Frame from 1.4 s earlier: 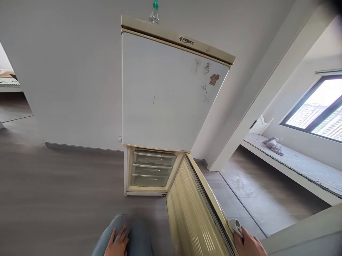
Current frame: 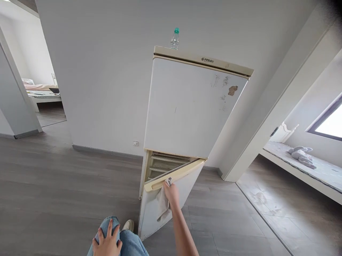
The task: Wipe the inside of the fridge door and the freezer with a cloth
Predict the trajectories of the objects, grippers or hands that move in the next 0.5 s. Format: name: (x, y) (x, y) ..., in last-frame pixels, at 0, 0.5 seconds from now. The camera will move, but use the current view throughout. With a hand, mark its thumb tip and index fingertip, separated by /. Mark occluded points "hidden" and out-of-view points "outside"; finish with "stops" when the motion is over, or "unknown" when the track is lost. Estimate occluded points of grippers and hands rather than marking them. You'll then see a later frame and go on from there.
white freezer door with cream trim: (169, 199) (169, 183)
light grey cloth: (163, 201) (153, 177)
right hand: (165, 184)/(164, 189) (158, 164)/(157, 168)

